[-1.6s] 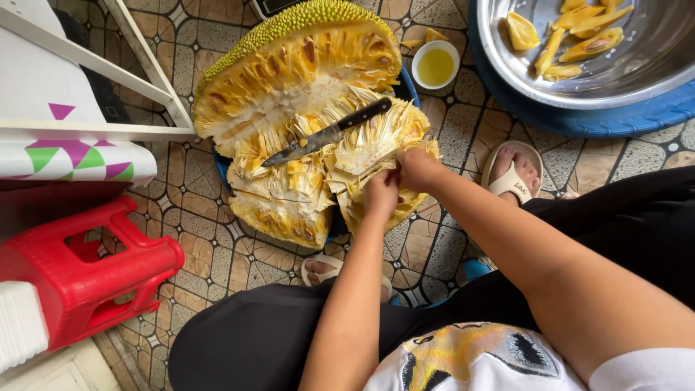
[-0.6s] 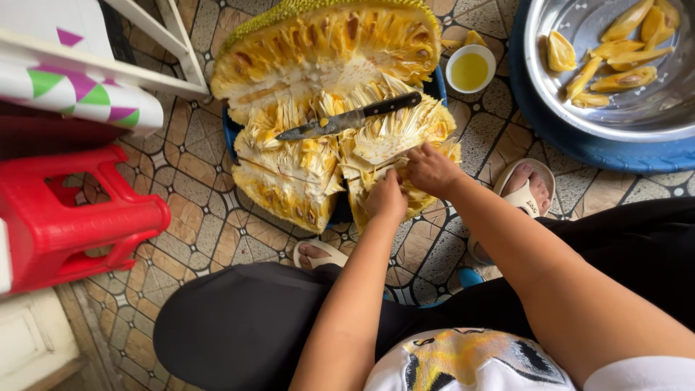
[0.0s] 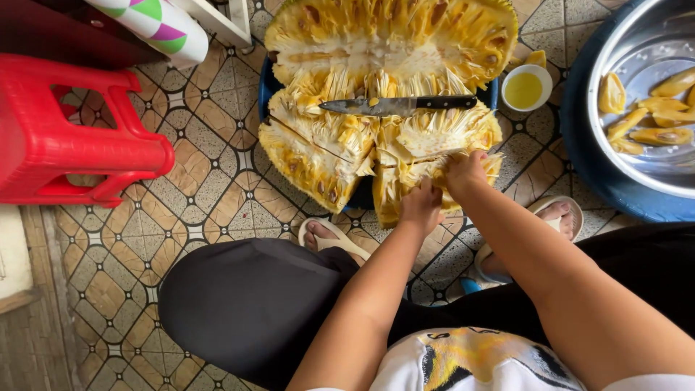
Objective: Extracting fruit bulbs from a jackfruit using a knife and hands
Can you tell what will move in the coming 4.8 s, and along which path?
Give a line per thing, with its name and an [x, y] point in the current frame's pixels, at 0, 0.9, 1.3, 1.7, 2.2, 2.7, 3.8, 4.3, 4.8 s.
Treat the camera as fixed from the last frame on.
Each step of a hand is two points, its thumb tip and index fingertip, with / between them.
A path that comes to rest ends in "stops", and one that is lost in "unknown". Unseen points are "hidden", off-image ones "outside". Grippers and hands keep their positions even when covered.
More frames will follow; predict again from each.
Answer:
cut jackfruit section: [432, 163] [432, 158] [433, 156] [432, 157] [432, 157] [427, 153] [438, 168] [462, 172] [433, 157]
yellow jackfruit bulb: hidden hidden hidden hidden hidden [483, 178] [397, 140] [592, 138] outside
left hand: [444, 218]/[435, 196] [439, 216]/[431, 196] [439, 208]/[436, 192] [445, 215]/[430, 191] [441, 212]/[430, 197] [440, 208]/[436, 190] [375, 123]/[381, 120] [463, 148]/[457, 137] [424, 199]/[428, 188]
right hand: [455, 182]/[457, 182] [464, 190]/[467, 192] [470, 188]/[470, 187] [458, 181]/[462, 182] [460, 185]/[467, 186] [467, 170]/[473, 177] [433, 169]/[432, 162] [603, 122]/[613, 126] [464, 159]/[458, 156]

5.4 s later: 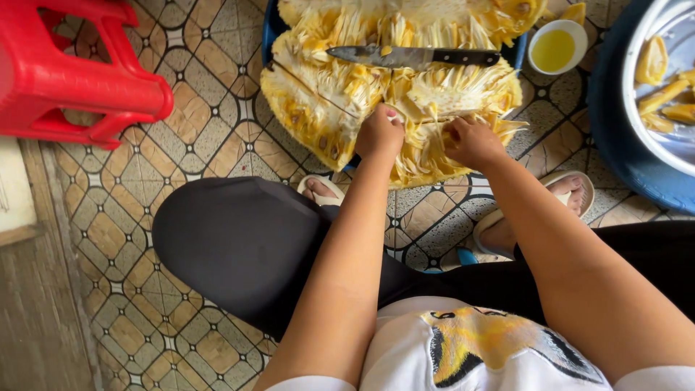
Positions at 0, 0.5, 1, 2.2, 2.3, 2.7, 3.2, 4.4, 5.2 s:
cut jackfruit section: [447, 122] [448, 116] [442, 115] [436, 131] [436, 131] [436, 131] [436, 131] [445, 125] [446, 116]
yellow jackfruit bulb: hidden hidden hidden [464, 85] [469, 76] [443, 70] [514, 55] hidden hidden
left hand: [398, 122]/[397, 119] [423, 145]/[424, 142] [432, 174]/[425, 176] [436, 76]/[442, 74] [428, 79]/[433, 76] [439, 73]/[420, 58] [462, 74]/[466, 72] [397, 98]/[383, 86] [390, 135]/[382, 125]
right hand: [442, 149]/[447, 130] [457, 154]/[462, 150] [443, 160]/[446, 155] [479, 57]/[480, 45] [495, 48]/[497, 39] [469, 53]/[473, 43] [514, 62]/[516, 53] [495, 124]/[515, 104] [403, 146]/[415, 138]

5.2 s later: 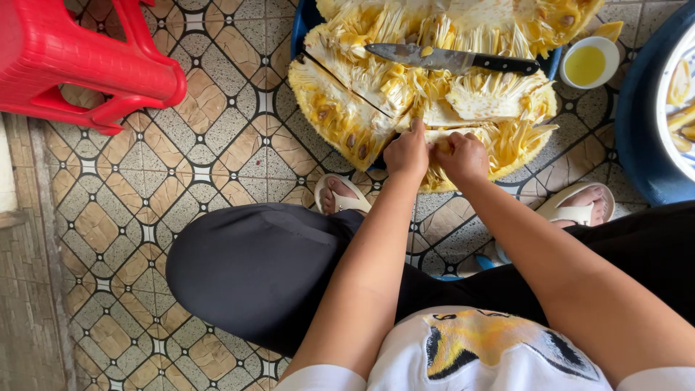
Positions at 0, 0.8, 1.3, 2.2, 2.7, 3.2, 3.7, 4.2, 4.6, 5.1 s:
cut jackfruit section: [483, 126] [482, 121] [484, 124] [473, 136] [473, 136] [473, 136] [473, 136] [473, 136] [473, 136] [480, 124]
yellow jackfruit bulb: hidden hidden hidden [537, 92] [532, 83] [513, 91] [488, 102] [463, 106] [651, 103] hidden
left hand: [426, 142]/[418, 131] [429, 141]/[417, 127] [426, 140]/[417, 127] [555, 118]/[541, 91] [530, 75]/[541, 80] [525, 89]/[520, 81] [508, 88]/[499, 86] [469, 86]/[458, 90] [478, 95]/[472, 93] [425, 147]/[414, 130]
right hand: [433, 153]/[445, 146] [444, 177]/[446, 172] [450, 180]/[452, 173] [545, 76]/[546, 79] [603, 53]/[578, 66] [530, 89]/[508, 90] [506, 114]/[511, 121] [496, 109]/[503, 102] outside/[670, 78] [466, 144]/[462, 128]

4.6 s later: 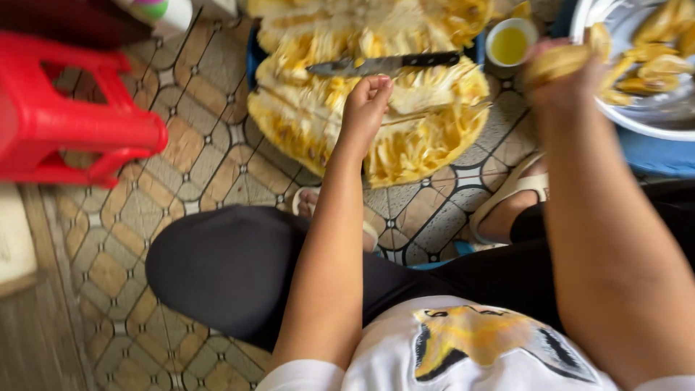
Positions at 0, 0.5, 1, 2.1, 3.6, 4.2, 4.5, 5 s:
left hand: [392, 86]/[391, 86] [378, 143]/[367, 130] [380, 144]/[370, 138] [371, 133]/[371, 132] [371, 140]/[370, 139] [377, 147]/[372, 138] [387, 149]/[379, 144] [379, 151]/[376, 147]
right hand: [593, 45]/[567, 39] [414, 134]/[408, 121] [406, 155]/[387, 144] [387, 148]/[396, 123] [377, 133]/[383, 130] [377, 133]/[379, 132] [372, 131]/[377, 135] [381, 135]/[376, 136]

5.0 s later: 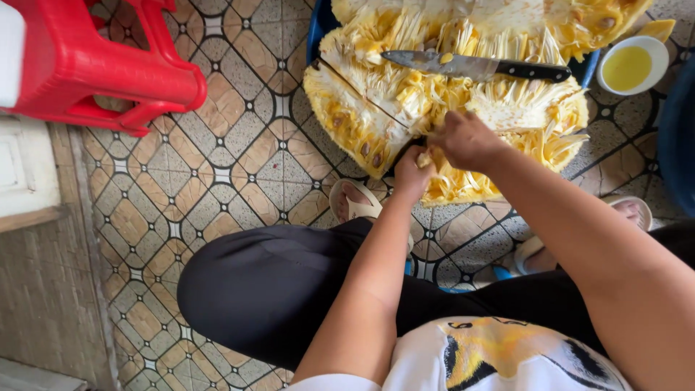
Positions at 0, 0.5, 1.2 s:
cut jackfruit section: [504, 135] [495, 131] [489, 130]
left hand: [435, 164]/[431, 156] [414, 152]/[420, 149] [424, 161]/[422, 164]
right hand: [444, 150]/[437, 149] [413, 167]/[427, 167] [424, 186]/[418, 170]

